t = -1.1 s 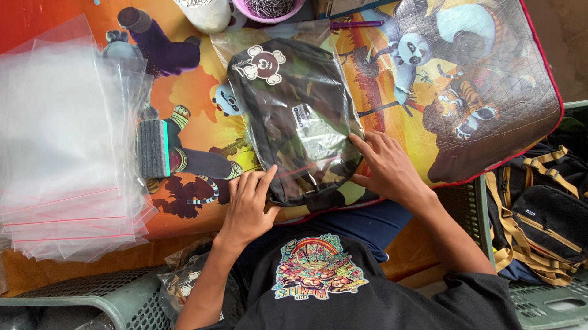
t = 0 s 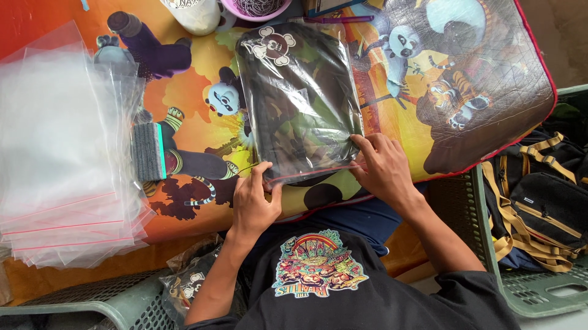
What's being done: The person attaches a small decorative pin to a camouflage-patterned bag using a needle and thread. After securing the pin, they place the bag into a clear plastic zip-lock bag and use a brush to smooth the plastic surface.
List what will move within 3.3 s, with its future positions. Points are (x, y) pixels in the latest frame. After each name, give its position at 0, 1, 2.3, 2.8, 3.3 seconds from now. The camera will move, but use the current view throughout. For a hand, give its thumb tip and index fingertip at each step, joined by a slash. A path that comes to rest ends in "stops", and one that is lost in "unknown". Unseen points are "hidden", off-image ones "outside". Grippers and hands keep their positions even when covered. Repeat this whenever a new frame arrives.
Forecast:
left hand: (280, 186)/(272, 165) (290, 189)/(276, 175) (292, 168)/(293, 173) (289, 179)/(263, 147) (283, 176)/(272, 161)
right hand: (351, 163)/(352, 136) (341, 180)/(352, 135) (324, 155)/(320, 159) (328, 163)/(334, 126) (345, 158)/(343, 131)

